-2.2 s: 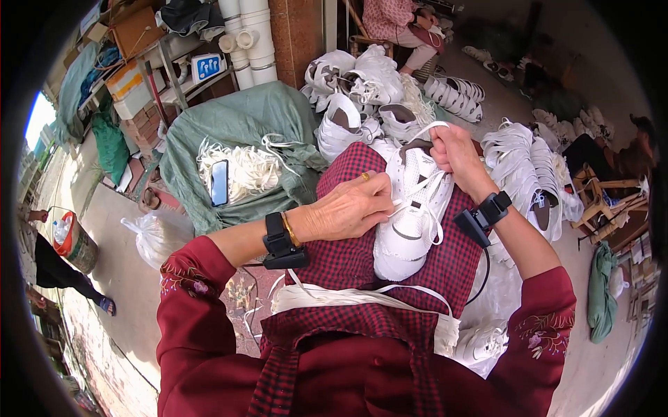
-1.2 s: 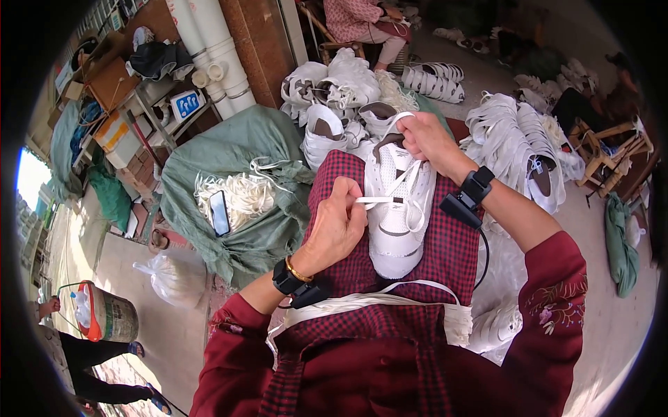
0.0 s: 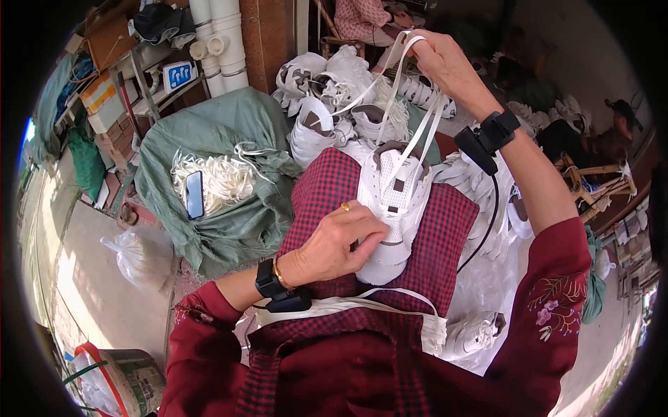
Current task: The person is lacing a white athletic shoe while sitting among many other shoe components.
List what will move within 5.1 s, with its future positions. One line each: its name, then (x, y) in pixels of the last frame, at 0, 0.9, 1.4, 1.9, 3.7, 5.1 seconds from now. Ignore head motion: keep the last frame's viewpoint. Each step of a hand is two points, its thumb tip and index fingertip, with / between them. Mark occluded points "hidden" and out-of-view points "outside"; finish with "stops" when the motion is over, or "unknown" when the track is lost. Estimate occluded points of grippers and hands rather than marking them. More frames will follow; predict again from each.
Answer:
white athletic shoe upper: (390, 214) (385, 215) (383, 217) (387, 219) (379, 208) (377, 222)
flat white shoelace: (411, 146) (424, 191) (412, 200) (397, 206) hidden (383, 209)
left hand: (379, 237)/(384, 230) (383, 151)/(378, 148) (412, 145)/(397, 144) (408, 147)/(401, 144) (357, 148)/(360, 159) (346, 199)/(332, 186)
right hand: (414, 44)/(411, 55) (425, 144)/(427, 142) (400, 176)/(408, 162) (396, 187)/(406, 167) unknown

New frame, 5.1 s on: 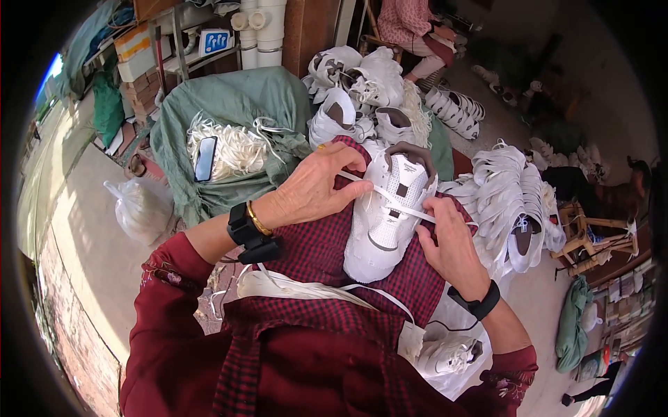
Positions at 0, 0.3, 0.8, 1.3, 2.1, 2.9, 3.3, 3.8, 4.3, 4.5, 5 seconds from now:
flat white shoelace: (395, 203) (397, 207) (397, 205) (397, 206) (400, 206) (464, 266) (398, 203) stops
left hand: (361, 186)/(350, 171) (378, 201)/(364, 193) (368, 194)/(363, 185) (368, 190)/(363, 181) (185, 110)/(192, 99) (106, 78)/(104, 66) (375, 165)/(382, 154) (379, 189)/(382, 183) (382, 194)/(383, 189) (381, 197)/(389, 191) (374, 195)/(386, 187)
right hand: (422, 228)/(425, 210) (441, 210)/(447, 228) (431, 221)/(432, 202) (441, 209)/(438, 206) (561, 244)/(562, 240) (628, 292)/(633, 280) (431, 206)/(432, 201) (421, 211)/(426, 208) (419, 211)/(426, 205) (419, 209)/(424, 200) (429, 217)/(427, 201)

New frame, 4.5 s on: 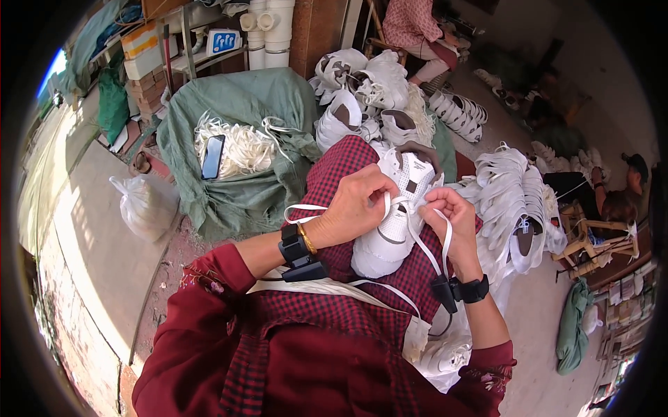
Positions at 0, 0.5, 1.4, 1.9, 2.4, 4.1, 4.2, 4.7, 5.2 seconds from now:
left hand: (383, 197)/(390, 191) (376, 195)/(388, 187) (393, 192)/(387, 187) (426, 163)/(423, 179) (423, 170)/(421, 187) (414, 165)/(407, 166) (354, 126)/(349, 134) (201, 91)/(200, 92) (381, 186)/(380, 171)
right hand: (420, 209)/(426, 200) (430, 217)/(428, 201) (423, 177)/(425, 189) (441, 168)/(425, 176) (424, 205)/(424, 195) (434, 196)/(434, 196) (433, 197)/(437, 198) (555, 221)/(559, 220) (428, 221)/(427, 211)

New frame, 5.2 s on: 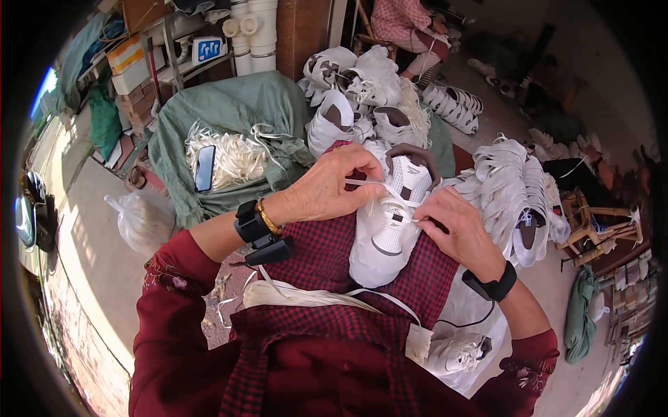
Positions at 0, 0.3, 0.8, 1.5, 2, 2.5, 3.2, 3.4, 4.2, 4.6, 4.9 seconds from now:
white athletic shoe upper: (391, 219) (389, 219) (391, 218) (394, 222) (397, 222) (382, 215) (378, 213) (384, 213) stops
flat white shoelace: (398, 201) (394, 203) (400, 204) (398, 203) (405, 206) (394, 205) (390, 202) (397, 207) (393, 201) (385, 200) (380, 198)
left hand: (374, 193)/(372, 176) (371, 199)/(377, 180) (370, 199)/(372, 183) (371, 202)/(375, 185) (390, 215)/(392, 187) (373, 204)/(372, 195) (370, 199)/(367, 194) (371, 205)/(374, 195) (337, 148)/(321, 161) (372, 201)/(366, 188) (359, 189)/(361, 185)
right hand: (425, 226)/(424, 216) (418, 249)/(419, 240) (439, 226)/(428, 208) (432, 214)/(428, 205) (434, 221)/(434, 210) (401, 219)/(404, 210) (398, 222)/(401, 213) (412, 217)/(415, 206) (421, 218)/(416, 201) (402, 209)/(405, 208) (394, 197)/(396, 192)

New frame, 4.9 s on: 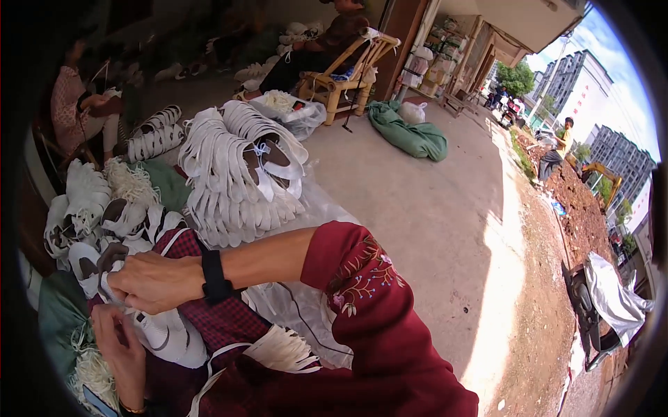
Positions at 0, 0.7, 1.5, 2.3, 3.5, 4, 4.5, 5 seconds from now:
flat white shoelace: (134, 311) (134, 305) (143, 294) (145, 295) (147, 306) (149, 301) (146, 303) (146, 313)
left hand: (123, 321)/(119, 320) (124, 319)/(119, 319) (118, 302)/(113, 306) (103, 337)/(95, 331) (110, 318)/(106, 309) (124, 309)/(122, 303) (127, 309)/(124, 305) (128, 311)/(116, 300)
right hand: (135, 301)/(133, 295) (134, 285)/(129, 283) (154, 244)/(155, 233) (202, 206)/(196, 204) (155, 268)/(156, 262) (156, 274)/(155, 268) (148, 254)/(138, 260) (130, 297)/(112, 285)

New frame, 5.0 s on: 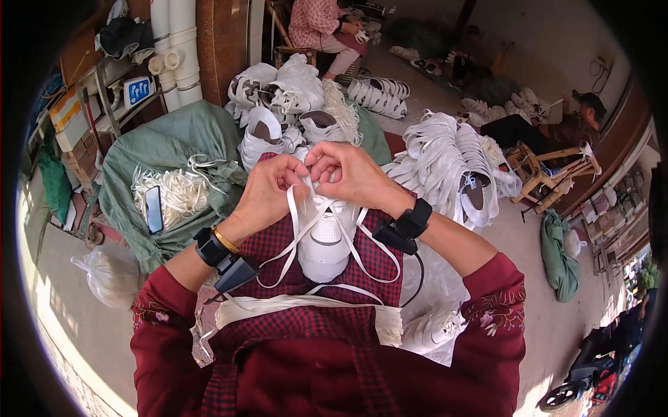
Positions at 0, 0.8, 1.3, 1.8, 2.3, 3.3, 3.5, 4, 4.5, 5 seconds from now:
flat white shoelace: (322, 208) (327, 210) (332, 206) (327, 208) (327, 207) (328, 207) (327, 207) (326, 208) (330, 209) (351, 200)
left hand: (307, 193)/(303, 177) (300, 196)/(309, 177) (351, 167)/(346, 175) (314, 186)/(309, 185) (317, 186)/(312, 185) (324, 191)/(321, 188) (317, 188)/(314, 182) (321, 185)/(325, 152) (334, 192)/(350, 146) (334, 178)/(350, 144)
right hand: (322, 187)/(314, 165) (353, 163)/(351, 149) (368, 168)/(370, 153) (326, 167)/(330, 170) (324, 162)/(328, 172) (327, 165)/(324, 168) (330, 164)/(325, 164) (334, 167)/(326, 160) (347, 197)/(350, 175) (425, 176)/(430, 170)

